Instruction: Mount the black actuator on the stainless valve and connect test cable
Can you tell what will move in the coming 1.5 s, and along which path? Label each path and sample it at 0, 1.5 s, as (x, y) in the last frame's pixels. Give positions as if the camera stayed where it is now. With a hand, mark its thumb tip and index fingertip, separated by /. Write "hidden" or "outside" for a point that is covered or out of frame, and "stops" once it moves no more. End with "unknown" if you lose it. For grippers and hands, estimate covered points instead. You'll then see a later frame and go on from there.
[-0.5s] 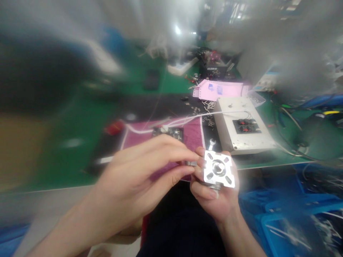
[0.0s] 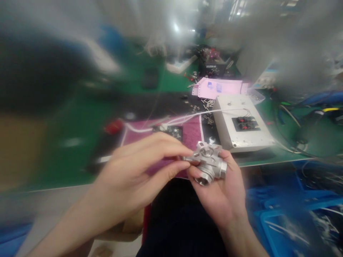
small metal shaft adapter: (189, 158) (178, 155)
left hand: (181, 164)/(191, 160) (173, 161)/(182, 154)
right hand: (214, 148)/(211, 148) (214, 157)/(212, 148)

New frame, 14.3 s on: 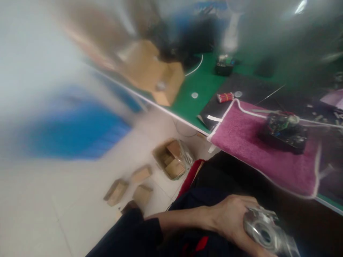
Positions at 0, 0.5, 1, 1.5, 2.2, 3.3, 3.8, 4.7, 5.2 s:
stainless steel valve: hidden hidden (290, 222) (305, 233) (317, 251) (321, 256) outside outside outside
small metal shaft adapter: hidden hidden hidden hidden (304, 227) (306, 236) (269, 222) (268, 227) (267, 228)
left hand: outside/(265, 236) (251, 205)/(245, 191) (239, 195)/(241, 180) (266, 188)/(269, 191) (296, 229)/(307, 226) (285, 230)/(313, 234) (269, 228)/(283, 227) (263, 236)/(284, 234) (267, 241)/(282, 237)

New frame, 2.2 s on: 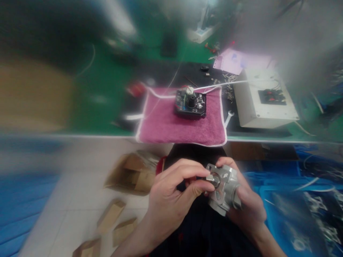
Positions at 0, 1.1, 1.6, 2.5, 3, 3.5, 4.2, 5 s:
stainless steel valve: (224, 188) (225, 192) (225, 194) (228, 200) (226, 202) (224, 194) (220, 192) (227, 190)
small metal shaft adapter: (211, 179) (212, 186) (198, 190) (198, 195) (197, 197) (203, 192) (210, 186) (213, 183)
left hand: (210, 184)/(210, 179) (205, 190)/(211, 183) (200, 194)/(205, 187) (199, 203)/(206, 193) (200, 206)/(205, 196) (206, 204)/(205, 187) (204, 192)/(207, 186) (209, 190)/(211, 182)
right hand: (237, 189)/(220, 166) (233, 199)/(223, 170) (211, 209)/(221, 168) (214, 216)/(223, 174) (211, 220)/(222, 176) (225, 197)/(220, 169) (227, 188)/(217, 168) (235, 192)/(226, 166)

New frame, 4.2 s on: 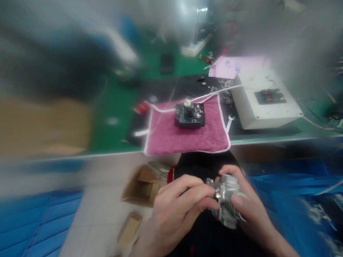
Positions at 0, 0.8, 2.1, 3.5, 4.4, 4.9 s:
stainless steel valve: (228, 200) (234, 197) (240, 197) (239, 199) (244, 173) (252, 142)
black actuator with circuit board: (190, 115) (190, 115) (190, 115) (190, 115) (193, 114) (189, 91)
left hand: (211, 200)/(213, 194) (216, 198)/(215, 190) (219, 195)/(217, 191) (216, 198)/(220, 191) (193, 129)/(203, 101) (193, 73)/(198, 84)
right hand: (232, 196)/(223, 174) (241, 199)/(232, 172) (236, 199)/(235, 174) (237, 204)/(235, 176) (261, 170)/(240, 155) (254, 148)/(250, 121)

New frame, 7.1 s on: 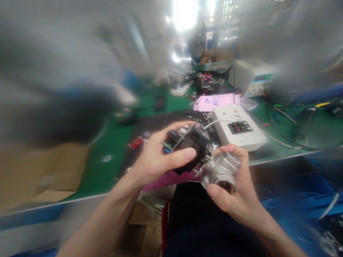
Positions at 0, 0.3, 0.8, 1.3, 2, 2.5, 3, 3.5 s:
stainless steel valve: (221, 172) (227, 168) (224, 169) (227, 171) (225, 170) (222, 168) (191, 157) (197, 162)
black actuator with circuit board: (186, 148) (193, 151) (191, 149) (189, 150) (187, 149) (186, 149) (179, 139) (193, 144)
left hand: (192, 154)/(194, 127) (199, 156)/(197, 129) (197, 156)/(195, 129) (194, 168)/(189, 127) (193, 164)/(190, 123) (192, 162)/(189, 123) (182, 153)/(188, 128) (196, 159)/(204, 131)
right hand: (204, 188)/(223, 153) (231, 162)/(231, 150) (223, 163)/(226, 150) (227, 175)/(229, 153) (227, 171)/(228, 151) (223, 171)/(227, 150) (180, 172)/(188, 150) (240, 110)/(237, 111)

